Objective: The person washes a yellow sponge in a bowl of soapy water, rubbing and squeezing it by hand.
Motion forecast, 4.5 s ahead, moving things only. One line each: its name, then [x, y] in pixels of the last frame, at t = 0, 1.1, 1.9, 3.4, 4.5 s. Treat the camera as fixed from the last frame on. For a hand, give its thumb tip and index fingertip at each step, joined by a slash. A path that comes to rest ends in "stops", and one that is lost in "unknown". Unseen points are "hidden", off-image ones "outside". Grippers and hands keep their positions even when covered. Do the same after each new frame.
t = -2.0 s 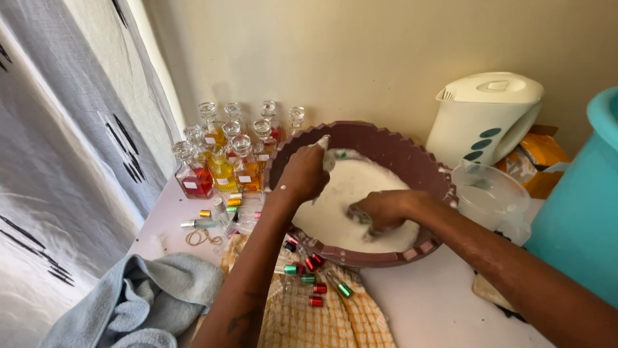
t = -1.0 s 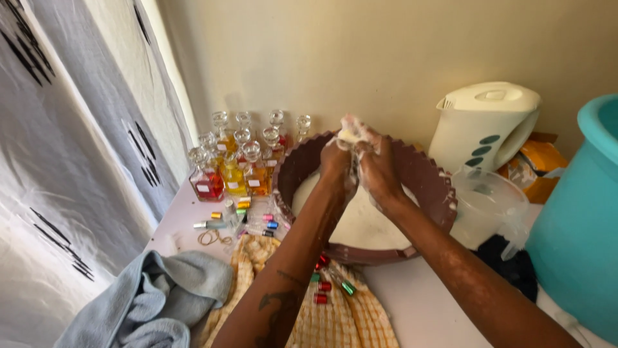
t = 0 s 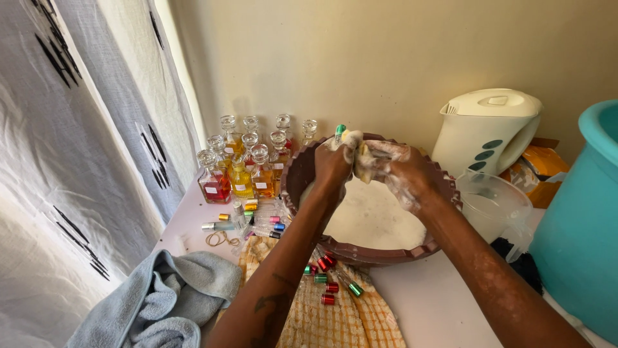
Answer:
yellow sponge with green scouring side: [359, 153] [374, 137] [363, 160] [354, 148] [367, 156]
left hand: [355, 143]/[353, 154] [362, 141]/[357, 141] [352, 148]/[373, 141] [337, 167]/[345, 161] [363, 152]/[373, 153]
right hand: [367, 165]/[364, 143] [378, 141]/[370, 120] [370, 175]/[369, 148] [356, 158]/[354, 130] [377, 166]/[376, 166]

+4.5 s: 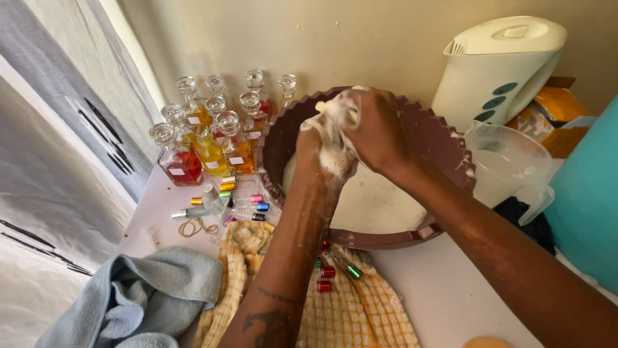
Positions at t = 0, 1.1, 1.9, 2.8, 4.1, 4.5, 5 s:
yellow sponge with green scouring side: [330, 111] [340, 170] [321, 139] [343, 94] [298, 79] [294, 99] [287, 124]
left hand: [327, 105]/[338, 107] [295, 96]/[313, 104] [298, 118]/[316, 111] [341, 129]/[334, 134] [272, 104]/[273, 81] [264, 131]/[262, 108] [275, 163]/[266, 139]
right hand: [342, 122]/[341, 122] [333, 161]/[330, 146] [329, 155]/[327, 133] [336, 54]/[319, 67] [303, 95]/[308, 52] [290, 94]/[301, 75] [300, 144]/[289, 110]

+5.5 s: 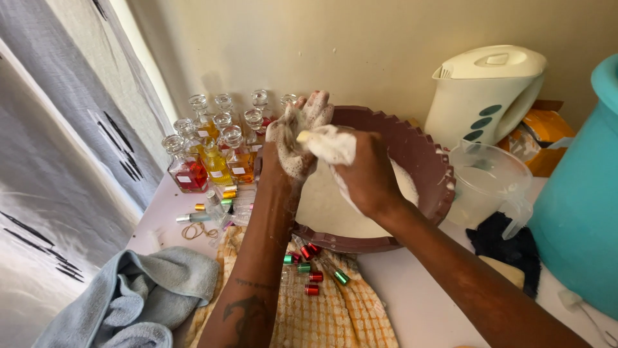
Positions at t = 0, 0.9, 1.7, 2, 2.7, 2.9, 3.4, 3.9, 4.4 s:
yellow sponge with green scouring side: [319, 141] [320, 141] [336, 166] [344, 172] [326, 161] [334, 181] [324, 164] [321, 168] [318, 173]
green metallic bottle cap: hidden hidden [318, 143] [320, 141] hidden hidden hidden [306, 141] [300, 151]
left hand: [327, 164]/[311, 146] [358, 155]/[350, 154] [336, 127]/[352, 126] [307, 125]/[331, 117] [315, 129]/[331, 131] [307, 125]/[321, 126] [294, 139]/[308, 132] [290, 143]/[302, 130] [304, 137]/[315, 133]
right hand: [330, 166]/[316, 148] [309, 159]/[311, 135] [321, 179]/[317, 163] [333, 182]/[329, 166] [332, 180]/[330, 158] [329, 193]/[326, 168] [325, 176]/[318, 160] [310, 182]/[309, 166] [310, 186]/[311, 163]

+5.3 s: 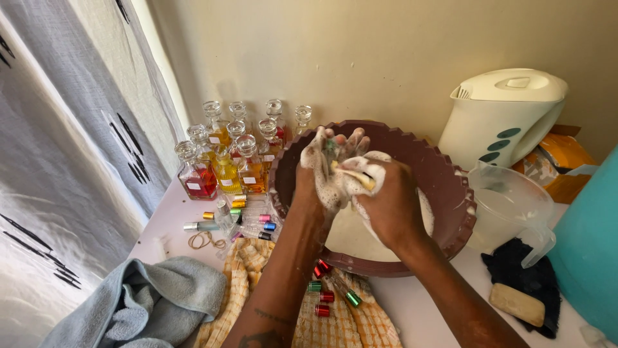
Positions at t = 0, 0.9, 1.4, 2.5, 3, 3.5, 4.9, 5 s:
yellow sponge with green scouring side: [355, 178] [363, 164] [353, 156] [351, 121] [357, 135] [354, 139] [376, 141] [379, 147]
small clear glass roller bottle: [330, 157] hidden hidden hidden hidden hidden [353, 148] [354, 151]
green metallic bottle cap: [333, 146] [341, 145] hidden hidden [351, 143] hidden [365, 147] [367, 148]
left hand: [322, 134]/[334, 125] [332, 119]/[352, 131] [323, 114]/[345, 133] [350, 150]/[341, 151] [341, 146]/[325, 151] [343, 143]/[336, 151] [348, 145]/[334, 155] [346, 149]/[331, 157]
right hand: [344, 186]/[347, 168] [348, 171]/[350, 154] [343, 168]/[340, 156] [359, 123]/[361, 135] [382, 133]/[373, 131] [356, 138]/[366, 134] [377, 140]/[374, 133] [374, 138]/[371, 137]

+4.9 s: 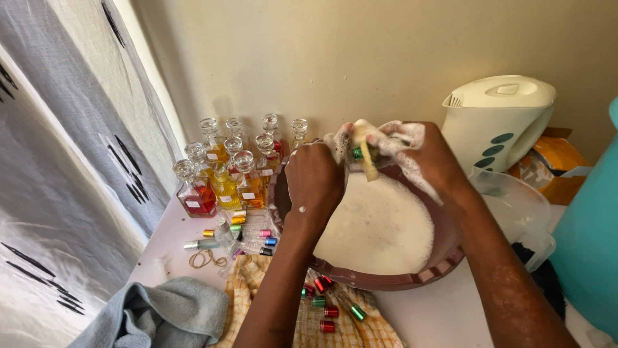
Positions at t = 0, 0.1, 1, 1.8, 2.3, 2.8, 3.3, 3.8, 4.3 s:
yellow sponge with green scouring side: [367, 147] [370, 153] [381, 135] [361, 149] [364, 166] [377, 139] [378, 148] [395, 183] [394, 203]
small clear glass roller bottle: [346, 155] [346, 157] [351, 148] [343, 160] [343, 150] [343, 140] [349, 148] [339, 154] [336, 161]
green metallic bottle cap: [357, 153] [359, 155] [362, 136] hidden hidden [358, 135] [372, 161] [384, 182] [381, 230]
left hand: [340, 152]/[327, 163] [338, 156]/[324, 165] [354, 141]/[355, 148] [343, 163]/[343, 157] [348, 171]/[340, 156] [338, 153]/[343, 135] [339, 157]/[347, 144] [333, 164]/[333, 148] [332, 171]/[333, 156]
right hand: [367, 146]/[364, 140] [365, 144]/[361, 144] [375, 134]/[384, 121] [368, 166]/[366, 142] [363, 154]/[363, 141] [401, 136]/[391, 115] [375, 151]/[375, 132] [386, 178]/[383, 164] [399, 196]/[392, 179]

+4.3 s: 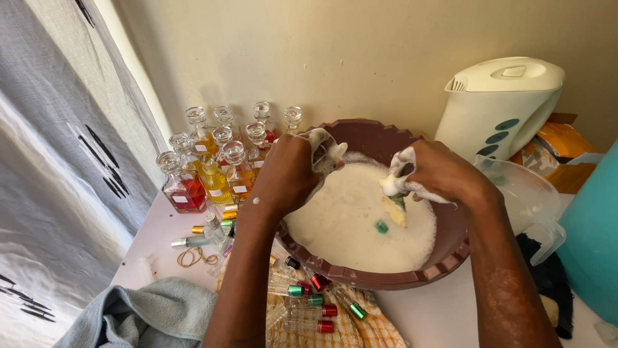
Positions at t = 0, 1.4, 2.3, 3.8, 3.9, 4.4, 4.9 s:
yellow sponge with green scouring side: [395, 198] [304, 131] [305, 155] [372, 112] [372, 115] [367, 138] [375, 166]
small clear glass roller bottle: [334, 156] hidden hidden hidden hidden [346, 148] hidden
left hand: [330, 166]/[331, 150] [298, 131]/[311, 130] [304, 131]/[323, 120] [357, 144]/[343, 134] [352, 156]/[341, 152] [356, 139]/[357, 161] [348, 157]/[350, 157]
right hand: [401, 191]/[393, 173] [306, 156]/[310, 140] [324, 185]/[321, 165] [354, 122]/[355, 116] [352, 125]/[354, 122] [368, 143]/[371, 131] [369, 142]/[366, 160]

